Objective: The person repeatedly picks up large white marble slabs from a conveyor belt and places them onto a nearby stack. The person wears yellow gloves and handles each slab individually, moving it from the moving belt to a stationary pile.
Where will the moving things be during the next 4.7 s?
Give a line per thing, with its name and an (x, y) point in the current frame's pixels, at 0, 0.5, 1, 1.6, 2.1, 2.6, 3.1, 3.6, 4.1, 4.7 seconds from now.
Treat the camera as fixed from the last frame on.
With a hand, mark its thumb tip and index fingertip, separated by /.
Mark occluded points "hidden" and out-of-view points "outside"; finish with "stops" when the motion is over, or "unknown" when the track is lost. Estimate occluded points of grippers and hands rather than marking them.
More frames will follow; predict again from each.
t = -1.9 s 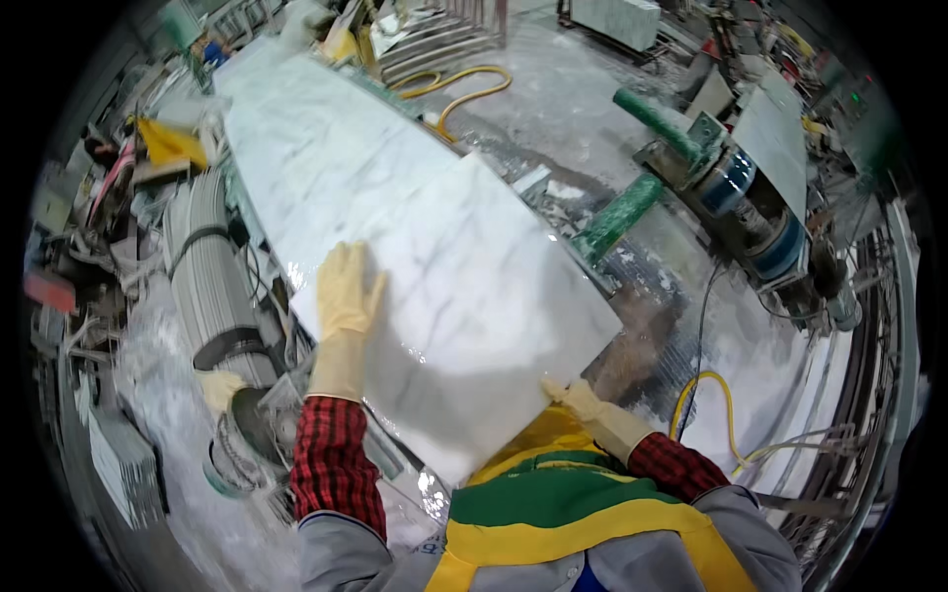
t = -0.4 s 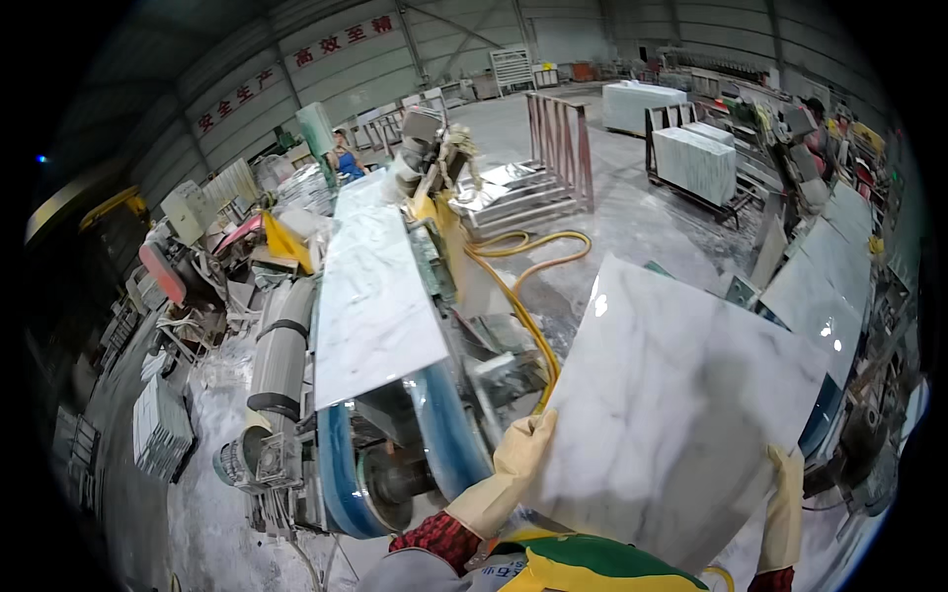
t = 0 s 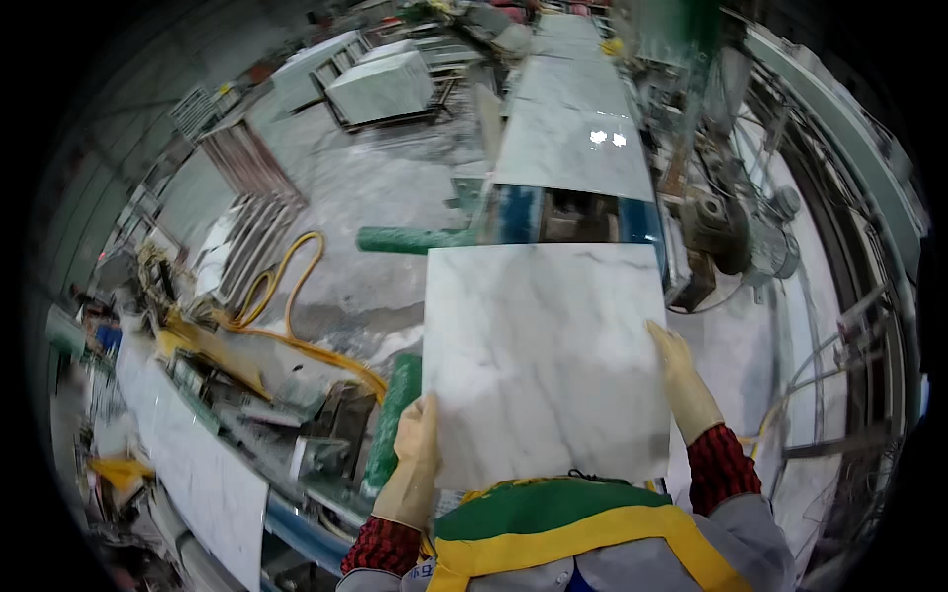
white marble slab: (545, 360) (563, 304) (574, 283) (569, 280) (573, 280) (581, 283) (577, 242) (573, 242) (567, 236) (567, 232)
left hand: (433, 392)/(437, 402) (464, 310)/(455, 315) (477, 289)/(469, 300) (475, 285)/(466, 300) (485, 289)/(472, 291) (495, 276)/(481, 290) (527, 250)/(523, 222) (535, 243)/(529, 217) (533, 239)/(529, 212) (530, 233)/(528, 210)
right hand: (650, 326)/(650, 326) (653, 297)/(657, 300) (658, 306)/(657, 314) (656, 302)/(655, 310) (659, 304)/(660, 310) (672, 314)/(672, 316) (632, 278)/(646, 250) (601, 232)/(614, 203) (598, 207)/(609, 181) (596, 201)/(609, 177)

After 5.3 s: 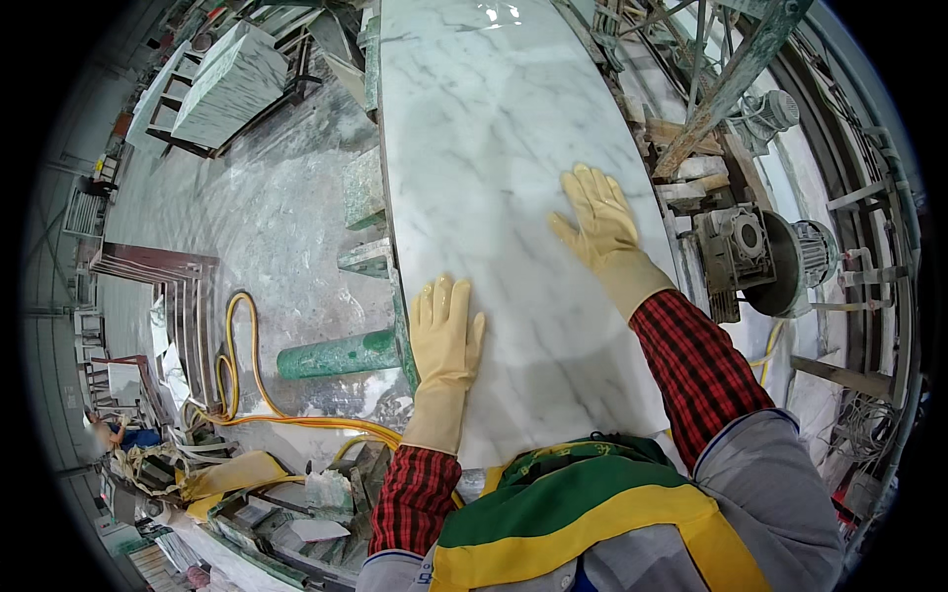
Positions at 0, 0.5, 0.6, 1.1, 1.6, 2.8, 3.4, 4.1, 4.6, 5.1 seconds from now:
white marble slab: (521, 299) (519, 290) (520, 288) (519, 280) (518, 273) (533, 335) (497, 322) stops
left hand: (479, 317)/(462, 281) (476, 311)/(461, 277) (476, 310)/(460, 275) (474, 305)/(459, 269) (472, 299)/(457, 261) (444, 434)/(421, 416) outside outside outside outside
right hand: (556, 218)/(567, 173) (553, 211)/(565, 168) (553, 210)/(565, 167) (551, 204)/(564, 161) (549, 195)/(561, 154) (480, 411)/(463, 385) (511, 358)/(483, 340) (474, 520)/(454, 510) outside outside

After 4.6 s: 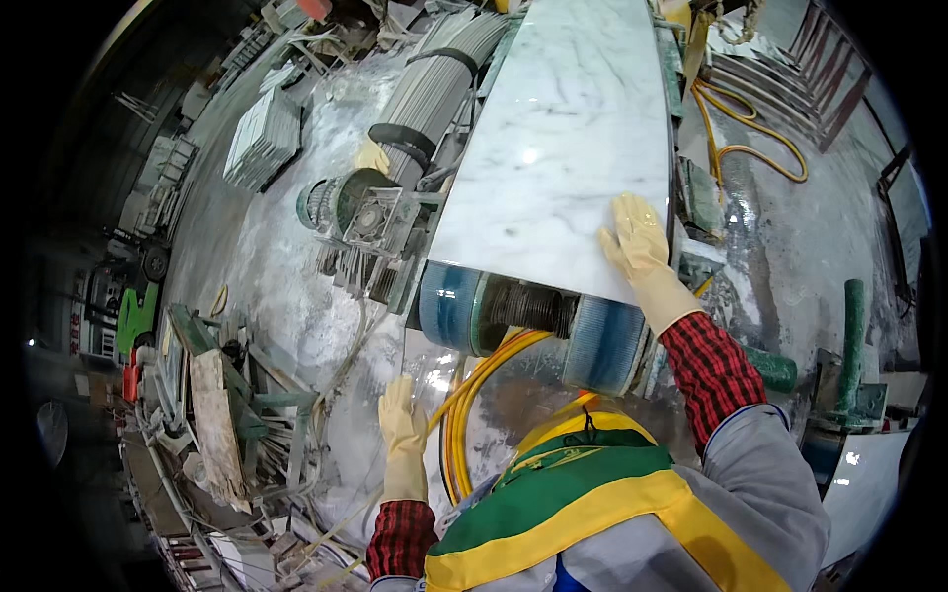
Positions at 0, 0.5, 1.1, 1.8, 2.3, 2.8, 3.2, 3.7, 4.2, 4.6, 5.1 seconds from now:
left hand: (419, 400)/(411, 376) (473, 273)/(469, 240) (498, 235)/(499, 204) (488, 236)/(492, 207) (496, 231)/(497, 204) (497, 233)/(498, 208) (495, 231)/(495, 205) (489, 230)/(491, 204) (488, 231)/(489, 207) stops
right hand: (605, 234)/(618, 200) (621, 233)/(636, 204) (640, 190)/(652, 166) (633, 201)/(649, 176) (625, 287)/(644, 260) (622, 303)/(640, 277) (623, 283)/(639, 254) (628, 258)/(640, 230) (629, 262)/(642, 235) (627, 265)/(641, 238) (626, 269)/(640, 243)

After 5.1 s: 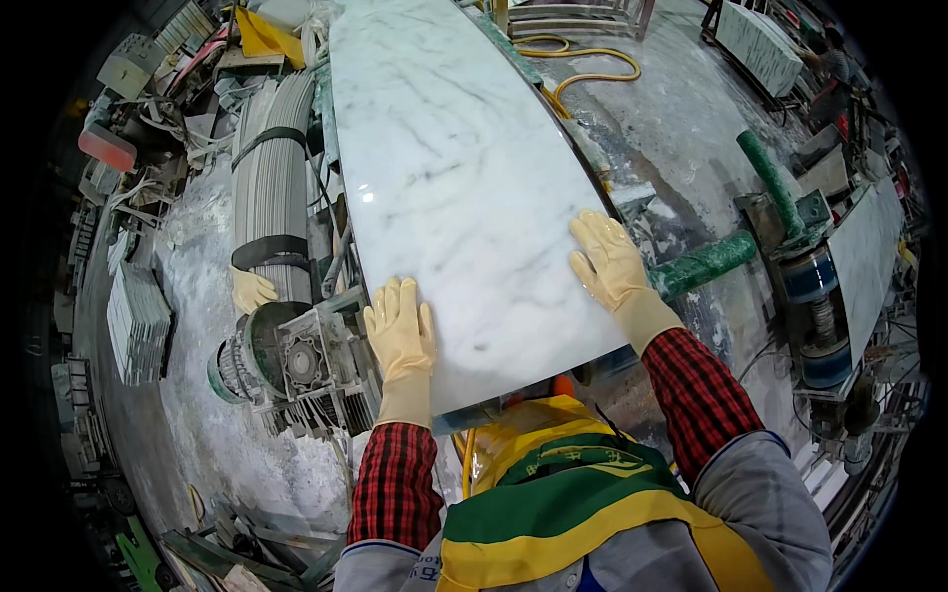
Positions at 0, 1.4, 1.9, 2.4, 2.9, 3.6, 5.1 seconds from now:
white marble slab: (480, 278) (480, 278) (480, 278) (480, 278) (480, 278) (480, 278) (508, 314)
left hand: (423, 307)/(408, 283) (427, 320)/(411, 295) (429, 325)/(414, 299) (431, 329)/(415, 303) unknown
right hand: (577, 255)/(577, 224) (583, 269)/(582, 237) (585, 274)/(585, 242) (587, 279)/(587, 246) (591, 283)/(590, 252) (593, 291)/(594, 259) (639, 383)/(629, 394)

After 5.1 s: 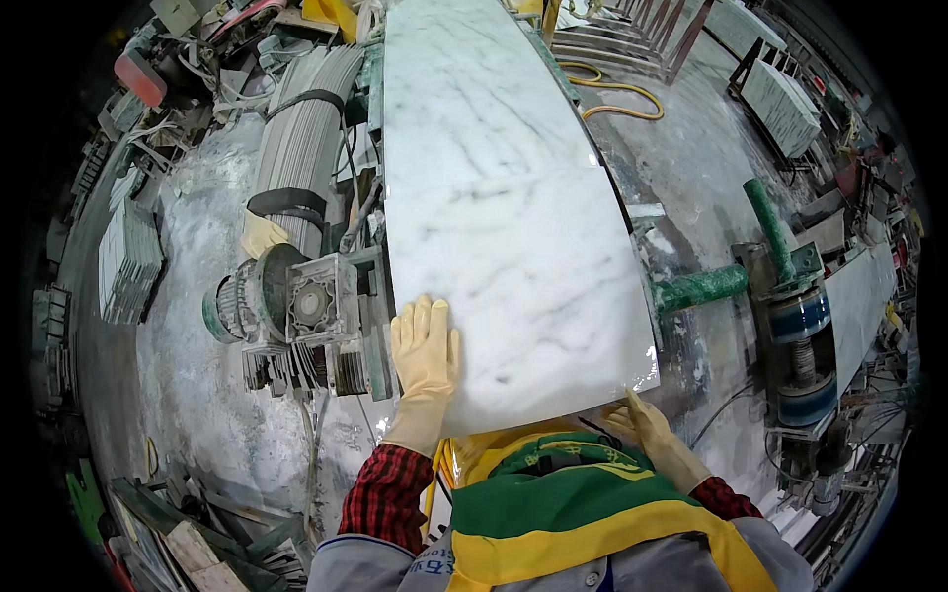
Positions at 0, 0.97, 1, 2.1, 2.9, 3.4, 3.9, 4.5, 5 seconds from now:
white marble slab: (518, 296) (541, 289) (539, 287) (627, 283) (775, 370) (778, 369) (790, 360) stops
left hand: (453, 333)/(441, 302) (461, 204)/(465, 179) (461, 194)/(461, 179) (552, 161)/(526, 159) (750, 290)/(733, 296) (774, 295)/(757, 299) (778, 291)/(762, 296) (781, 286)/(766, 291) (784, 288)/(772, 286)
right hand: (627, 389)/(615, 401) (589, 397)/(585, 399) (588, 395)/(584, 399) (661, 381)/(640, 374) (810, 403)/(798, 410) (798, 422)/(788, 427) (781, 437)/(771, 441) (780, 433)/(765, 443) (784, 429)/(770, 438)

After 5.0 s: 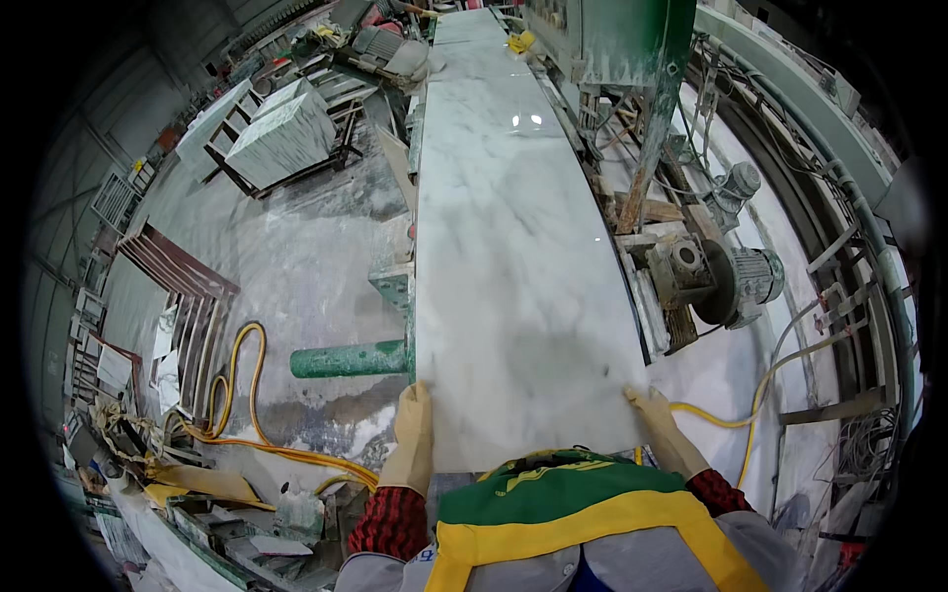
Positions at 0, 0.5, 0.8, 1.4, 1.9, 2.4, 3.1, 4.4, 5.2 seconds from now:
white marble slab: (527, 349) (527, 344) (529, 335) (522, 326) (521, 321) (522, 319) (520, 314) (517, 299) (508, 314)
left hand: (420, 382)/(421, 384) (453, 369)/(450, 337) (468, 340)/(461, 314) (469, 328)/(464, 302) (469, 324)/(464, 298) (467, 321)/(463, 294) (467, 314)/(462, 288) (464, 304)/(454, 305) (467, 396)/(458, 382)
right hand: (625, 389)/(631, 388) (621, 376)/(641, 352) (589, 351)/(602, 313) (568, 311)/(578, 273) (568, 305)/(578, 270) (566, 300)/(575, 266) (564, 295)/(572, 259) (562, 279)/(569, 247) (536, 314)/(537, 288)

